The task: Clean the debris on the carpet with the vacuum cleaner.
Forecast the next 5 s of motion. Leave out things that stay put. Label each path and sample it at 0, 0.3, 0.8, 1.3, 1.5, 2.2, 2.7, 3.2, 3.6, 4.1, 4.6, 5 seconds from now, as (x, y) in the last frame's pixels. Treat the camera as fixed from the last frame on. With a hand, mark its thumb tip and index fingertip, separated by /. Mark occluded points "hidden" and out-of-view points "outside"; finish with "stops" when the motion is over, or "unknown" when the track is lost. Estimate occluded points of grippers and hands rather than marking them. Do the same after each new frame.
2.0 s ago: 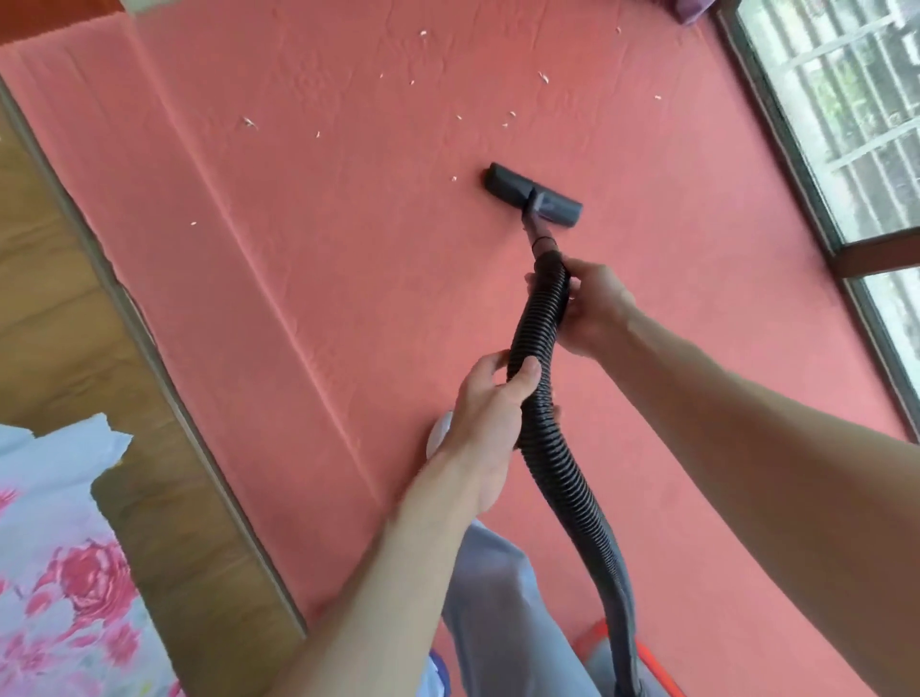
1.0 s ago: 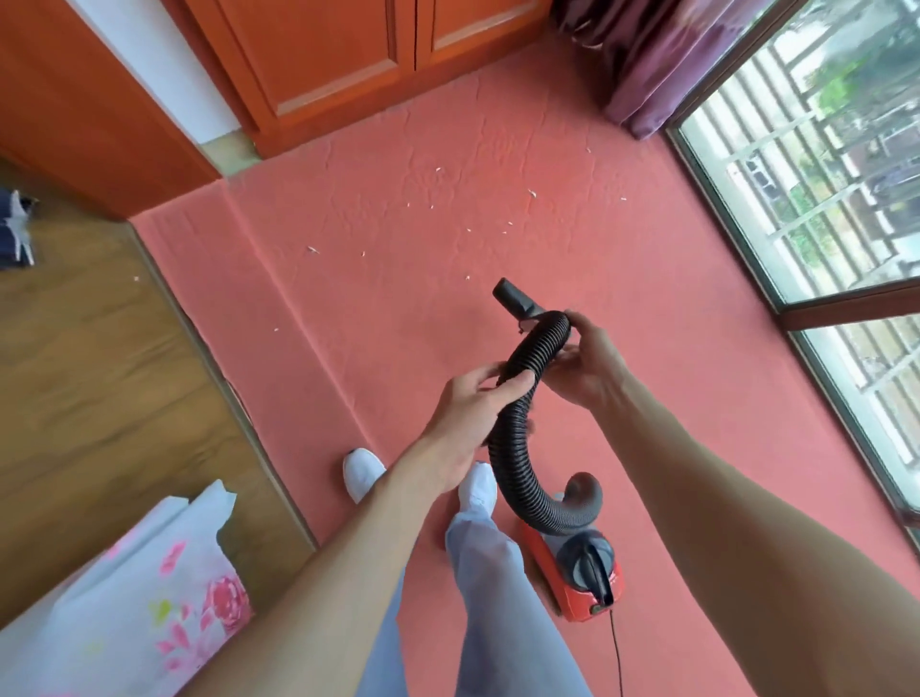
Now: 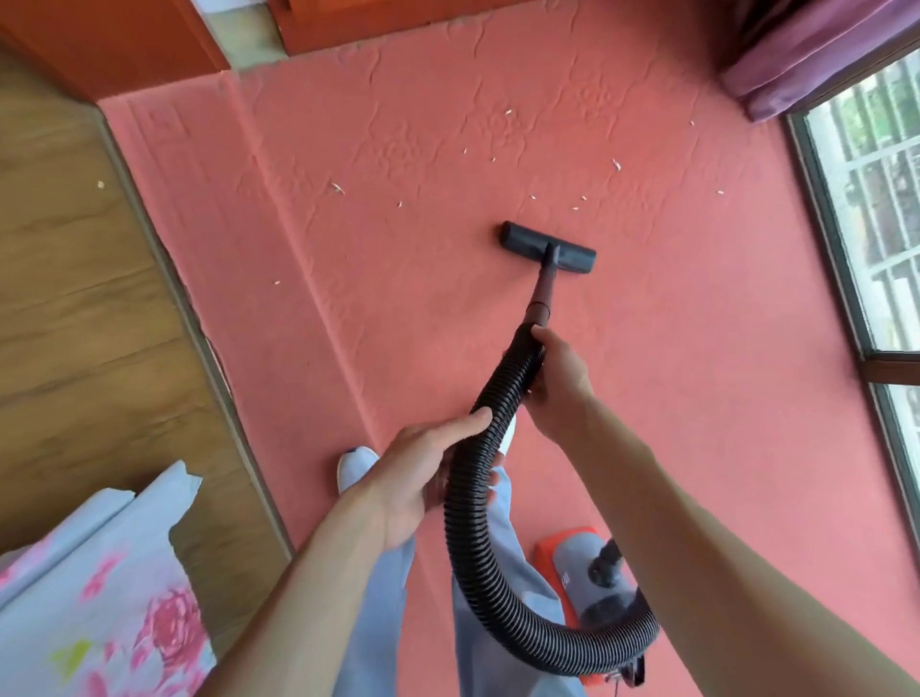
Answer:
red vacuum cleaner with black ribbed hose and nozzle: (507, 384) (531, 359) (518, 336) (395, 433) (345, 511) (199, 592) (242, 553) (262, 425) (317, 357) (334, 300) (343, 298) (361, 335)
left hand: (497, 417)/(505, 444) (548, 387)/(551, 411) (524, 397)/(543, 397) (381, 532)/(405, 502) (335, 637)/(368, 573) outside/(261, 634) (230, 674)/(287, 625) (249, 501)/(290, 485) (309, 429)/(343, 424) (349, 413)/(358, 354) (342, 361)/(350, 328) (353, 385)/(363, 370)
right hand: (524, 334)/(516, 347) (532, 310)/(524, 336) (517, 268)/(509, 293) (393, 354)/(409, 366) (335, 419)/(331, 443) (152, 526)/(206, 512) (222, 478)/(237, 493) (244, 348)/(245, 364) (309, 291)/(304, 309) (322, 228)/(312, 255) (334, 220)/(330, 242) (356, 268)/(359, 286)

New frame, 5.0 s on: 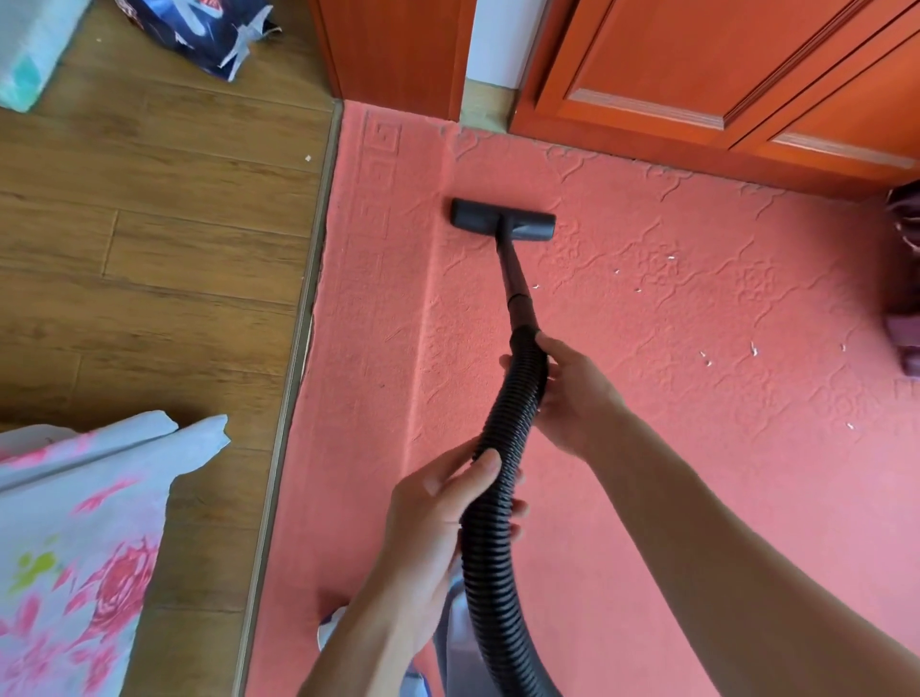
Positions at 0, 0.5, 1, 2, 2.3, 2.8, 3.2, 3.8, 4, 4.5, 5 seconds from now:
red vacuum cleaner with black ribbed hose and nozzle: (513, 407) (542, 534) (527, 493) hidden hidden hidden hidden outside outside (750, 77) (605, 128)
left hand: (511, 465)/(509, 447) (496, 696)/(527, 634) (520, 592)/(532, 599) unknown
right hand: (532, 339)/(515, 353) (566, 448)/(532, 454) (550, 399)/(525, 409) unknown

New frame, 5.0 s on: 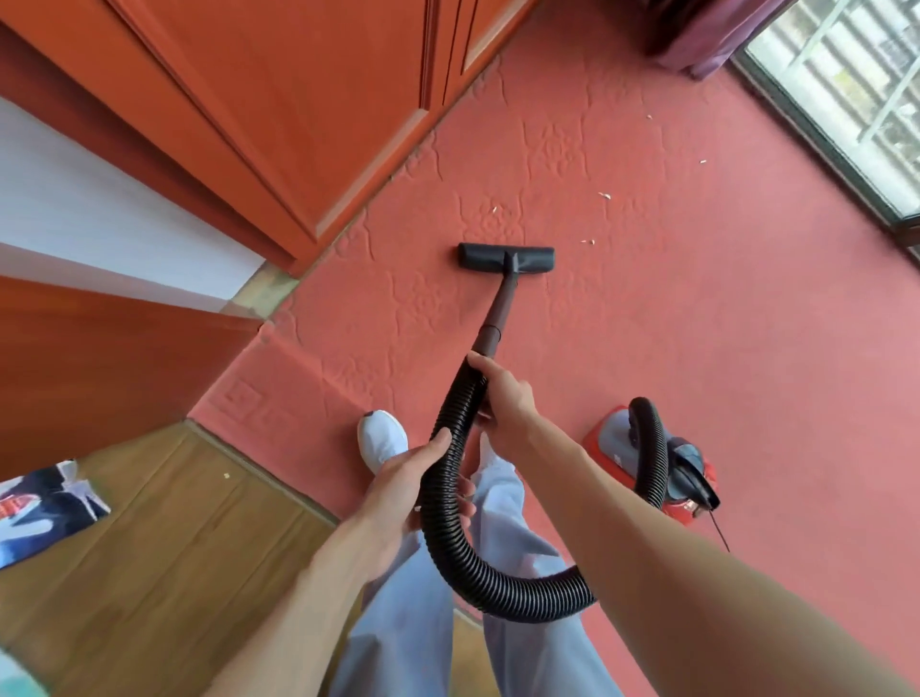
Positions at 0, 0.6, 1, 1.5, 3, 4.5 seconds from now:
red vacuum cleaner with black ribbed hose and nozzle: (459, 410) (474, 366) (487, 380) (493, 364) (488, 328) (513, 310)
left hand: (459, 430)/(469, 466) (469, 383)/(495, 410) (489, 423)/(510, 439) (479, 395)/(508, 410) (484, 364)/(492, 385) (549, 331)/(563, 349)
right hand: (462, 359)/(467, 379) (469, 306)/(472, 334) (493, 315)/(479, 340) (511, 302)/(503, 326) (498, 274)/(491, 294) (475, 263)/(480, 286)

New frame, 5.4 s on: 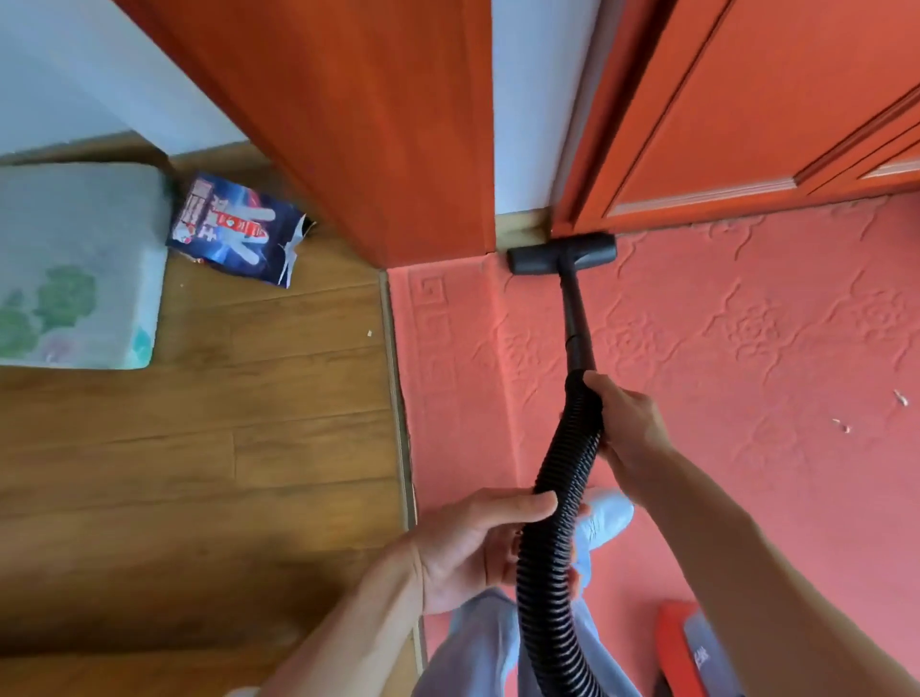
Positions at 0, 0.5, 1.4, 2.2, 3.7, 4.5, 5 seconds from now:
red vacuum cleaner with black ribbed hose and nozzle: (571, 448) (556, 541) outside outside outside hidden hidden
left hand: (577, 503)/(596, 524) (534, 614)/(554, 638) unknown
right hand: (576, 373)/(566, 402) (571, 459)/(568, 483) outside outside outside unknown

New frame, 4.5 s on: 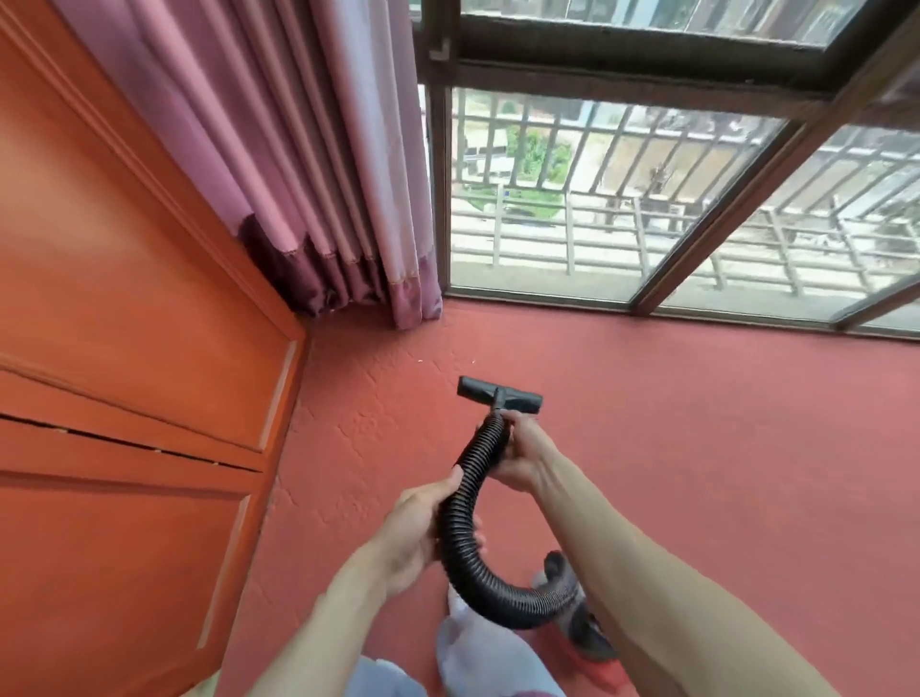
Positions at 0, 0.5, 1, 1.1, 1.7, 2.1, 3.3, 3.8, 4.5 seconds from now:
red vacuum cleaner with black ribbed hose and nozzle: (477, 457) (456, 373) (410, 327) (406, 331) (390, 364) (417, 374) (436, 414) (400, 422) (383, 437)
left hand: (467, 469)/(478, 502) (435, 388)/(435, 418) (387, 327)/(388, 350) (387, 326)/(389, 349) (372, 356)/(383, 375) (402, 366)/(414, 384) (418, 411)/(436, 441) (381, 422)/(398, 433) (366, 434)/(387, 444)
right hand: (489, 416)/(489, 422) (476, 340)/(466, 346) (435, 311)/(419, 318) (430, 315)/(417, 322) (406, 349)/(406, 367) (432, 354)/(427, 361) (445, 394)/(436, 402) (414, 393)/(417, 403) (392, 402)/(392, 414)

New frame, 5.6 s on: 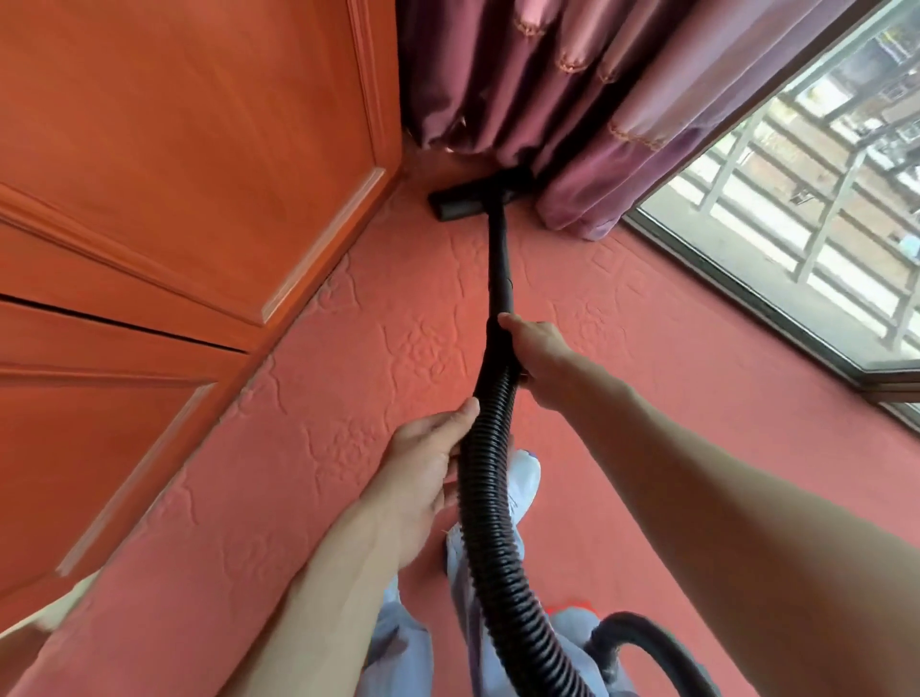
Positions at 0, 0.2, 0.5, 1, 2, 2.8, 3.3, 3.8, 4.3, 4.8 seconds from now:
red vacuum cleaner with black ribbed hose and nozzle: (492, 402) (499, 390) (533, 413) (492, 362) hidden hidden hidden hidden hidden hidden
left hand: (484, 400)/(503, 424) (488, 402)/(509, 434) (519, 444)/(557, 474) (516, 373)/(531, 398) unknown
right hand: (492, 317)/(488, 337) (494, 317)/(486, 339) (511, 334)/(512, 366) (472, 291)/(476, 313) unknown

